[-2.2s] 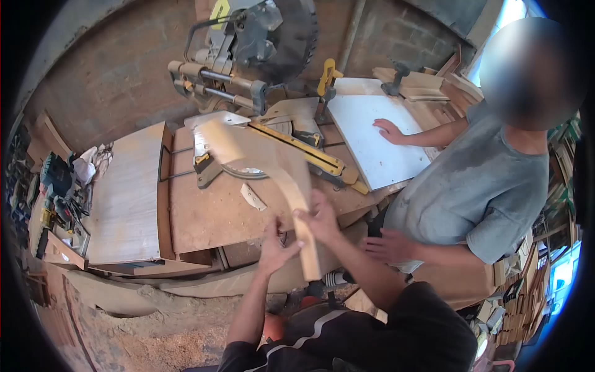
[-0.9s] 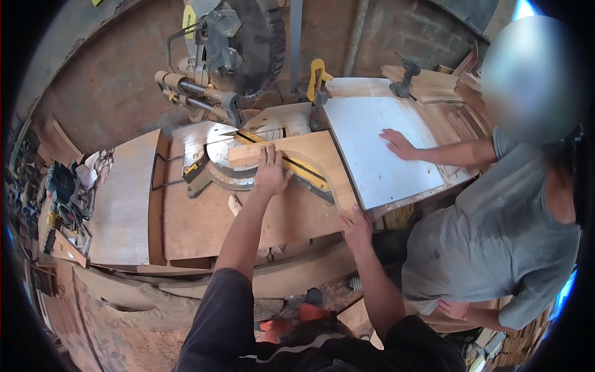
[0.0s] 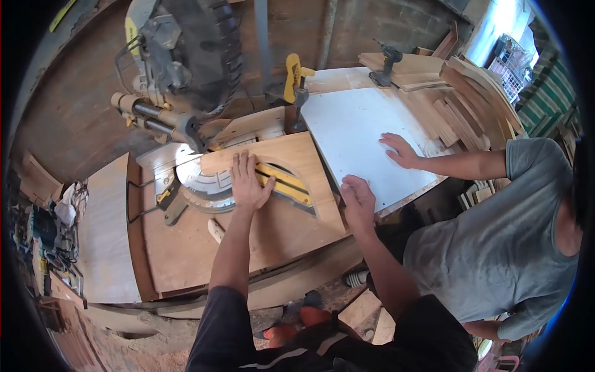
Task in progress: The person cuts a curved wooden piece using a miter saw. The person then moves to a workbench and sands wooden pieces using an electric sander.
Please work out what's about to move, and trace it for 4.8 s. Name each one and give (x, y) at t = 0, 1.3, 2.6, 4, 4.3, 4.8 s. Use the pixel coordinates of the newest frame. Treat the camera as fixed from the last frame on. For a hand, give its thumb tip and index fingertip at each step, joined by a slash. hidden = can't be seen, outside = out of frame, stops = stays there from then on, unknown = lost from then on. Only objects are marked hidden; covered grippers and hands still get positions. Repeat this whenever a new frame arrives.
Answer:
curved wooden piece: (290, 153) (276, 154) stops
left hand: (274, 178)/(254, 155) (206, 243)/(188, 239) unknown
right hand: (345, 192)/(348, 184) (304, 155)/(309, 155) (294, 168)/(288, 165) (309, 152)/(308, 156) (308, 155)/(308, 159) (308, 167)/(312, 170)

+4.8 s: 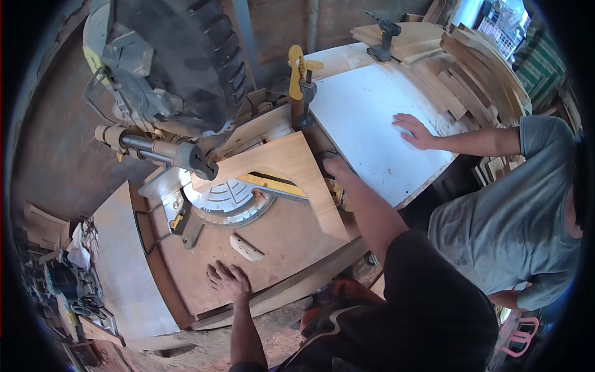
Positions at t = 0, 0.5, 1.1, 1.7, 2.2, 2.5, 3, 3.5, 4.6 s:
curved wooden piece: (288, 155) (288, 155) (288, 155) (288, 155) (288, 155) (288, 155) (297, 156) (297, 151) (302, 138)
left hand: (231, 267)/(216, 263) (231, 266)/(215, 262) (233, 266)/(216, 263) (233, 265)/(216, 261) (234, 264)/(216, 261) (232, 266)/(215, 262) (246, 262)/(224, 254) (319, 187)/(282, 169) (308, 181)/(279, 154)
right hand: (321, 161)/(326, 163) (320, 152)/(328, 159) (319, 154)/(325, 156) (318, 144)/(318, 146) (315, 148)/(317, 150) (313, 159)/(321, 153) (325, 198)/(335, 163) (306, 122)/(314, 104) (325, 161)/(327, 135)

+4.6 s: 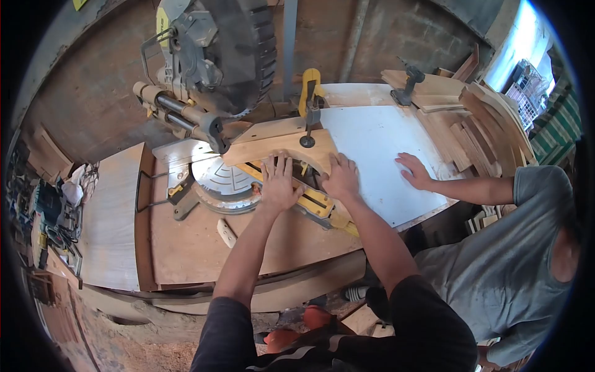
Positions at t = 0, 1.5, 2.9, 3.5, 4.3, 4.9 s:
curved wooden piece: (309, 148) (304, 145) (306, 145) (312, 155) (344, 152) (341, 150)
left hand: (304, 189)/(286, 157) (307, 180)/(287, 150) (307, 181)/(286, 150) (217, 256)/(193, 244) (232, 177)/(211, 169) (242, 173)/(228, 157)
right hand: (324, 175)/(332, 153) (301, 53)/(306, 40) (294, 89)/(296, 86) (321, 113)/(327, 98) (342, 211)/(356, 182) (341, 211)/(353, 181)

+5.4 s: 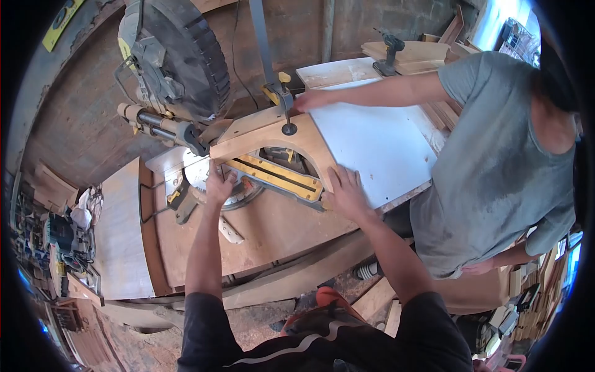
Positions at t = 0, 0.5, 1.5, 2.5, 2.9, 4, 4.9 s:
miter saw: (177, 65) (177, 65) (197, 69) (244, 113) (250, 115) (293, 122) (292, 119)
left hand: (234, 174)/(213, 162) (232, 182)/(209, 162) (224, 256)/(197, 260) stops
right hand: (324, 195)/(331, 168) (325, 191)/(331, 164) outside (293, 83)/(276, 54) (307, 85)/(284, 60) (351, 98)/(342, 70) (346, 92)/(347, 69)

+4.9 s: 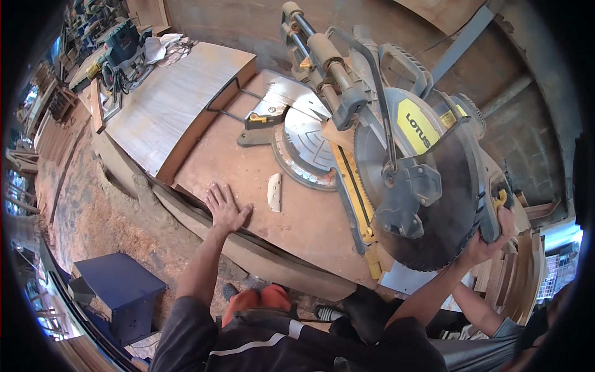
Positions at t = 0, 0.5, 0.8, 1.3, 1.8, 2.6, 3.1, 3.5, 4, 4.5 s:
miter saw: (426, 181) (423, 182) (423, 174) (468, 207) (458, 216) (428, 233) (443, 242) (489, 223) (499, 203) (504, 202)
yellow hold-down clamp: hidden hidden hidden hidden (420, 150) (420, 150) (420, 150) (420, 150) (415, 142) (407, 139)
right hand: (482, 217)/(501, 210) (482, 214)/(502, 211) (483, 207)/(506, 200) (498, 179)/(507, 173) (483, 208)/(482, 199) (469, 227)/(465, 219) (477, 229)/(472, 225) (524, 199)/(535, 187) (429, 126)/(417, 126) (409, 115)/(404, 116)

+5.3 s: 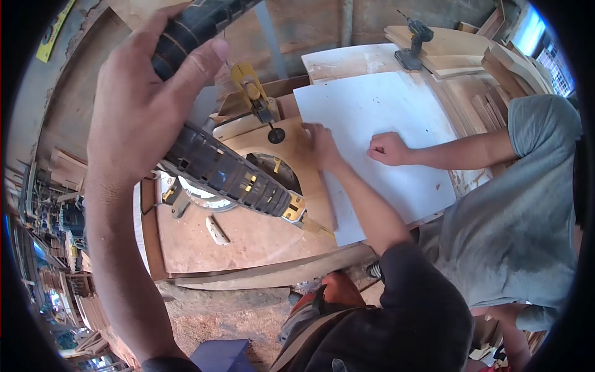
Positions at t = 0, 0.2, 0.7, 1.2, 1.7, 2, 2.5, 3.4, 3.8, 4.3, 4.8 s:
curved wooden piece: (291, 143) (279, 149) (265, 153) (265, 153) (265, 153) (265, 153) (266, 152) (294, 147) stops
yellow hold-down clamp: (256, 96) (256, 96) (256, 96) (256, 96) (256, 96) (256, 96) (256, 96) (256, 96) (262, 78) (272, 96) (268, 97)
left hand: (229, 43)/(190, 21) (227, 44)/(192, 13) (214, 37)/(184, 12) (207, 36)/(185, 10) (210, 36)/(185, 9) (208, 41)/(183, 12) (211, 39)/(182, 11) (207, 38)/(186, 11) (211, 42)/(187, 10) stops
right hand: (297, 148)/(303, 126) (282, 184)/(292, 160) (262, 179)/(293, 151) (293, 156)/(297, 148) (297, 161)/(299, 162) (298, 159)/(300, 158) (268, 191)/(281, 166) (298, 181)/(306, 156) (273, 94)/(272, 72) (243, 69)/(242, 52) (240, 71)/(237, 60)

